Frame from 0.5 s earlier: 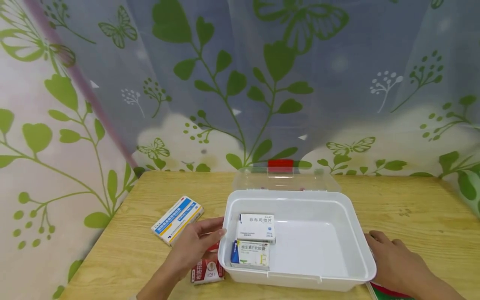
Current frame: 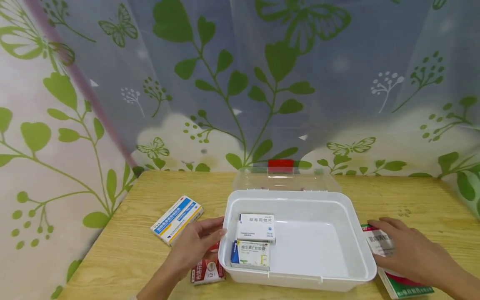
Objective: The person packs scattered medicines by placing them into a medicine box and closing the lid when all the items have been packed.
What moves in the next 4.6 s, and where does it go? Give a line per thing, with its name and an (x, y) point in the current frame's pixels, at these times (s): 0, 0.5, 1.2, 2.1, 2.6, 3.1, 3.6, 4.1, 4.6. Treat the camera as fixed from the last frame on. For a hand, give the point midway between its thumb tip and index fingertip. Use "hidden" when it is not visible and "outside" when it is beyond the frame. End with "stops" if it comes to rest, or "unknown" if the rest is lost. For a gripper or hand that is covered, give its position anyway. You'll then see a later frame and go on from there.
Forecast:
white, green and pink medicine carton: (395, 261) (393, 205) (311, 182) (280, 208) (292, 224) (303, 231) (305, 234) (301, 236) (300, 231)
right hand: (361, 234) (368, 186) (295, 177) (261, 210) (272, 226) (282, 233) (284, 235) (279, 232) (284, 231)

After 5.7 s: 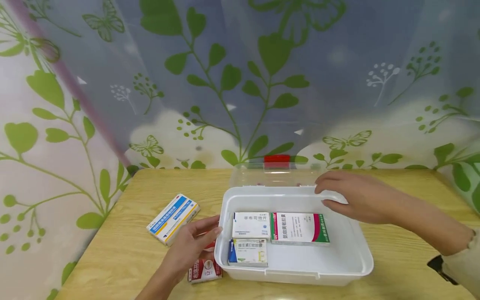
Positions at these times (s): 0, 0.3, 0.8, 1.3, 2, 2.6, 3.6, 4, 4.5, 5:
red medicine carton: (205, 262) (205, 262) (205, 262) (205, 262) (205, 262) (205, 262) (202, 257) (198, 257) (182, 220) (236, 197)
left hand: (224, 219) (223, 219) (223, 219) (223, 219) (224, 218) (206, 230) (217, 236) (211, 238) (192, 202) (245, 185)
right hand: (316, 198) (338, 194) (342, 216) stops

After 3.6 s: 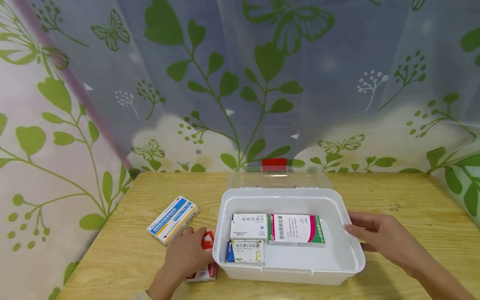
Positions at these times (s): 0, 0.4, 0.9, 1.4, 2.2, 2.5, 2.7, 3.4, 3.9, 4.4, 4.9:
red medicine carton: (201, 256) (197, 256) (182, 218) (232, 195) (291, 220) (298, 233) (297, 243) (299, 256) (294, 257) (291, 257) (290, 255)
left hand: (215, 236) (210, 238) (191, 202) (241, 185) (298, 224) (305, 234) (307, 244) (310, 260) (304, 258) (296, 255) (296, 217)

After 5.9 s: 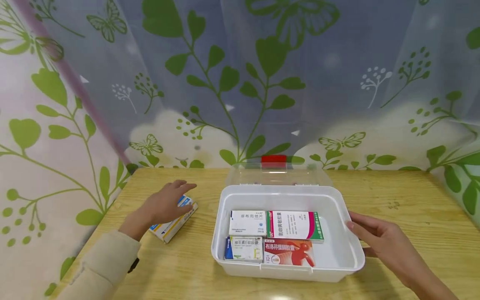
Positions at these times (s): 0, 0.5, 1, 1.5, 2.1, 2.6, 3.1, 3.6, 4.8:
white, blue and yellow medicine carton: (171, 218) (172, 217) (173, 217) (172, 217) (172, 217) (172, 216) (173, 211) (184, 196) (286, 195)
left hand: (197, 193) (191, 202) (191, 203) (191, 204) (191, 205) (191, 204) (193, 198) (204, 187) (301, 200)

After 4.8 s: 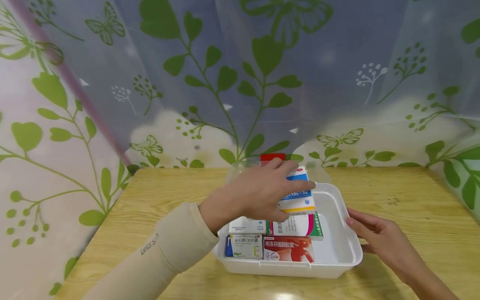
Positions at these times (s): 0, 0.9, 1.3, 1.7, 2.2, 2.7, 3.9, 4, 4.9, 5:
white, blue and yellow medicine carton: (283, 192) (305, 223) (296, 218) (293, 221) stops
left hand: (298, 196) (322, 232) (314, 226) (307, 227) (309, 228) (285, 173) (230, 178) (230, 178) (232, 173) (233, 173)
right hand: (340, 210) (342, 210) (342, 210) (342, 210) (341, 210) (343, 195) (321, 184) (321, 184) (314, 176) (314, 175)

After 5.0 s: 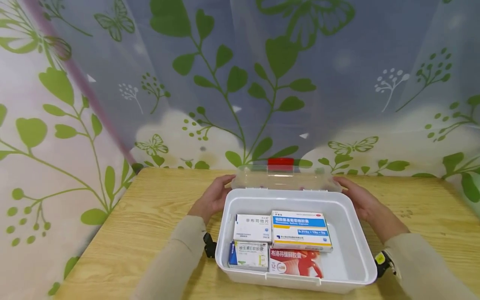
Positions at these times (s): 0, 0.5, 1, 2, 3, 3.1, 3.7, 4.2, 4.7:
clear medicine box lid with red handle and latch: (285, 178) (285, 176) (286, 160) (293, 155) (301, 199) (301, 203) (300, 227) (299, 232) (298, 232)
left hand: (239, 176) (239, 170) (234, 152) (226, 147) (227, 197) (228, 202) (229, 230) (232, 241) unknown
right hand: (323, 183) (323, 177) (331, 155) (356, 153) (370, 199) (368, 205) (359, 235) (356, 245) (356, 247)

